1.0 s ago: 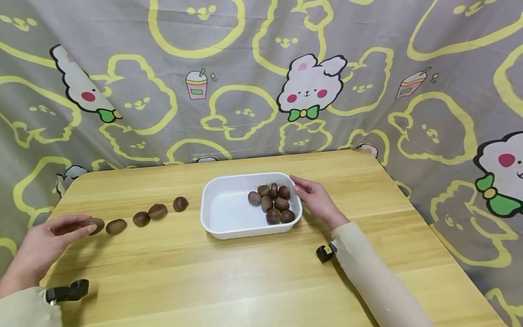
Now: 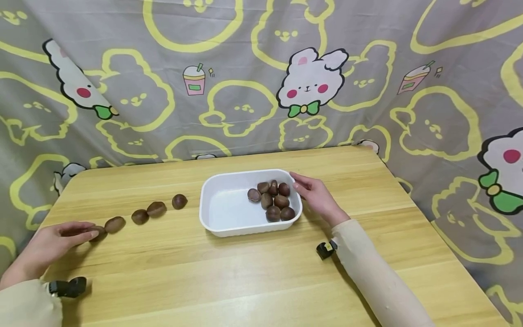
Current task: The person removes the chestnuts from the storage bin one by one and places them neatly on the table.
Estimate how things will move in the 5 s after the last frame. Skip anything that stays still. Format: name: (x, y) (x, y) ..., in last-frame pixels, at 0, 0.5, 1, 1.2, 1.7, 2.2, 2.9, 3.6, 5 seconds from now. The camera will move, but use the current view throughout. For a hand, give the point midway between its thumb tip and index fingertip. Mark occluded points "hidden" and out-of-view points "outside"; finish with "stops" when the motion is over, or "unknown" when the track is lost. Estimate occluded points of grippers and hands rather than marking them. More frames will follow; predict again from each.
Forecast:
brown chestnut: (254, 195) (254, 195) (254, 195) (254, 195) (254, 195) (254, 195) (256, 195) (256, 194) (196, 180)
left hand: (93, 229) (88, 220) (127, 176) (158, 162) (232, 169) (258, 185) (256, 196) (256, 197) (198, 183)

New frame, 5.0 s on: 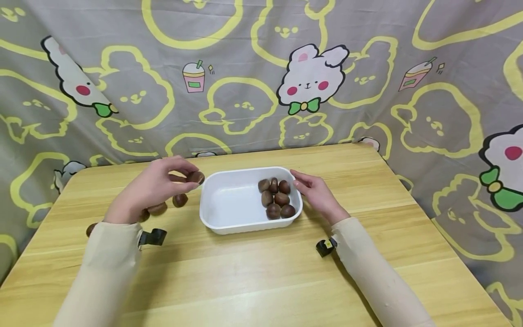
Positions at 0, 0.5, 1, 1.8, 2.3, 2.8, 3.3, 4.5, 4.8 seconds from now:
brown chestnut: (196, 178) (159, 188) (122, 209) (74, 245) (80, 250) stops
left hand: (199, 181) (158, 190) (120, 210) (67, 243) (73, 248) (75, 246) (91, 210) (255, 200) (269, 206)

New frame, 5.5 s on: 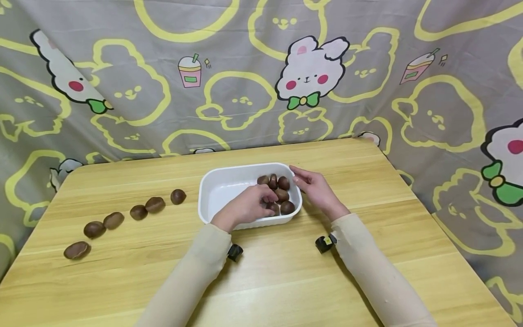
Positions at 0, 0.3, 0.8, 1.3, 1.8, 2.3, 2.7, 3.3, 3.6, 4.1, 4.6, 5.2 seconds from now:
brown chestnut: (273, 209) (273, 210) (274, 211) (272, 210) (244, 192) (206, 187) (183, 197) (179, 214) stops
left hand: (276, 208) (276, 212) (276, 214) (275, 212) (248, 195) (207, 187) (182, 194) (178, 212) (178, 212) (180, 212) (175, 204) (201, 186)

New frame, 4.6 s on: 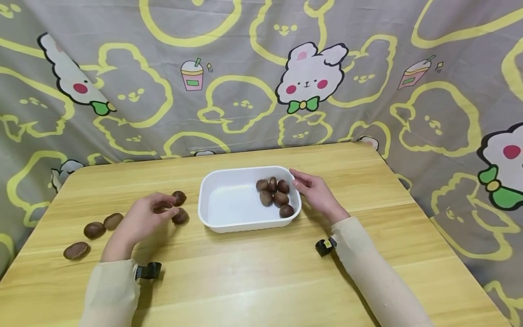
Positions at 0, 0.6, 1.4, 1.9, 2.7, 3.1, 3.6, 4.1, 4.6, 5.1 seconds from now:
brown chestnut: (286, 211) (286, 211) (286, 211) (286, 211) (285, 210) (284, 211) (285, 211) (284, 210) (265, 198) (234, 192)
left hand: (176, 205) (202, 187) (276, 198) (288, 208) (291, 214) (291, 215) (291, 215) (290, 214) (269, 199) (236, 192)

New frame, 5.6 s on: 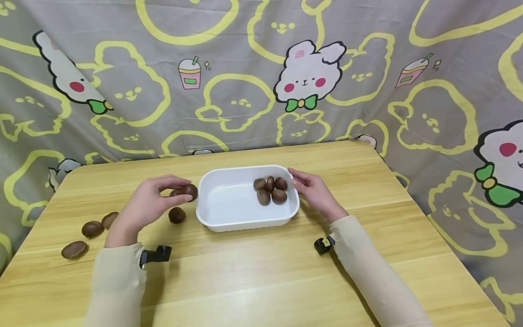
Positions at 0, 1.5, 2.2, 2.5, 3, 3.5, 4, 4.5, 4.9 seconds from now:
brown chestnut: (190, 193) (156, 226) stops
left hand: (191, 191) (158, 224) (152, 212) (160, 193) (224, 186) (262, 192) (269, 197) (267, 201) (268, 206)

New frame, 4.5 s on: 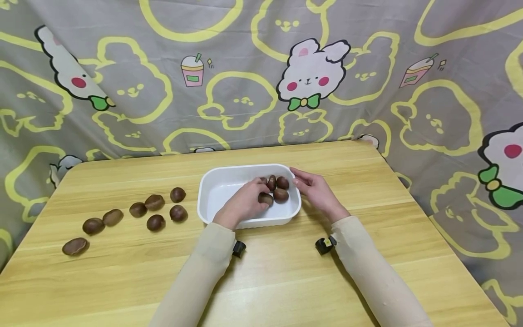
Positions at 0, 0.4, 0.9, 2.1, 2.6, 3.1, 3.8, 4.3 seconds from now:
brown chestnut: (266, 199) (266, 203) (265, 200) (232, 188) (205, 186) (176, 193) (136, 210) (131, 228)
left hand: (269, 201) (270, 205) (268, 203) (236, 189) (205, 187) (178, 193) (135, 211) (132, 227)

